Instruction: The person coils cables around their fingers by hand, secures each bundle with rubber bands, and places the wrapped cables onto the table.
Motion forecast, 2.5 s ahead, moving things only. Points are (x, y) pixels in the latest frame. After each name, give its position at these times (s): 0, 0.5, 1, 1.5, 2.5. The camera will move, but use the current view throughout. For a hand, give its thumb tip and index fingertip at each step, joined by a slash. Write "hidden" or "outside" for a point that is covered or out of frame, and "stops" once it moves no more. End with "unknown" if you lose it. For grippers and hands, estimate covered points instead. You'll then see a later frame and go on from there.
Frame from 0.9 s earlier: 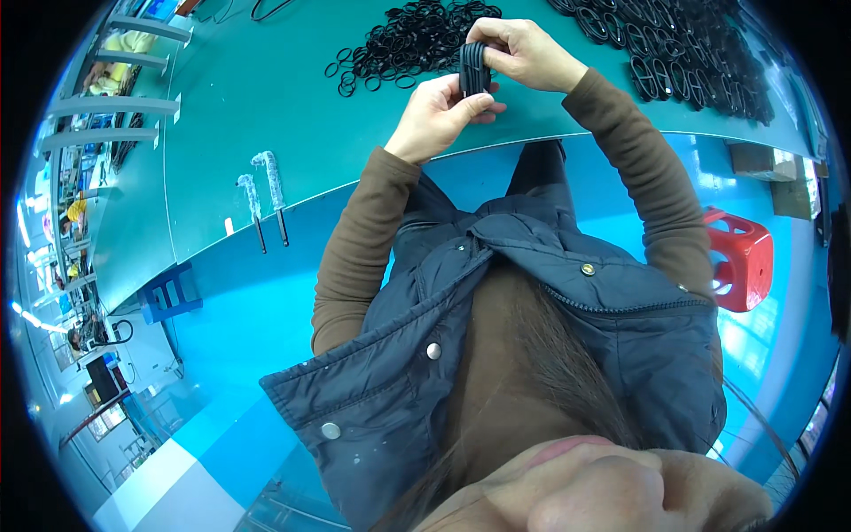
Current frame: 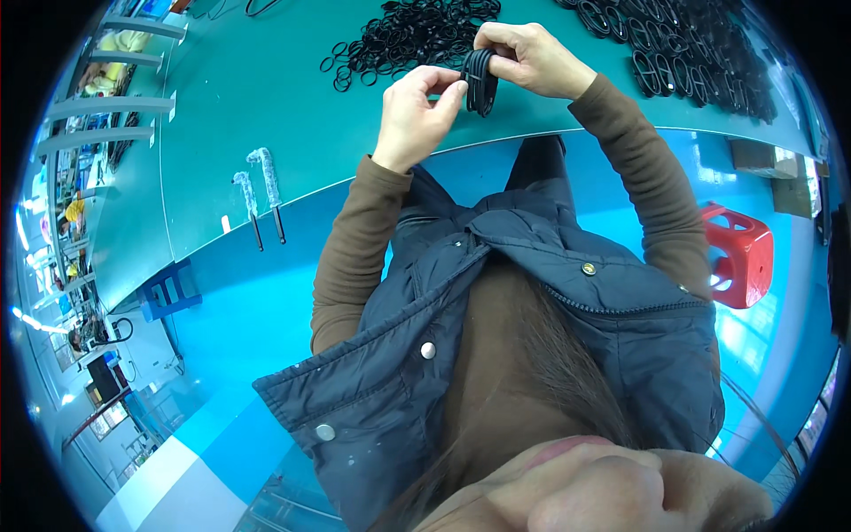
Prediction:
coiled black cable: (480, 81) (483, 82) (462, 72) (467, 74) (504, 77)
left hand: (462, 87)/(461, 79) (467, 81)/(483, 82) (474, 85)/(456, 73) (479, 88)/(459, 73) (512, 115)/(501, 100)
right hand: (490, 59)/(484, 51) (485, 58)/(476, 49) (479, 61)/(462, 49) (461, 73)/(445, 64) (501, 75)/(484, 72)

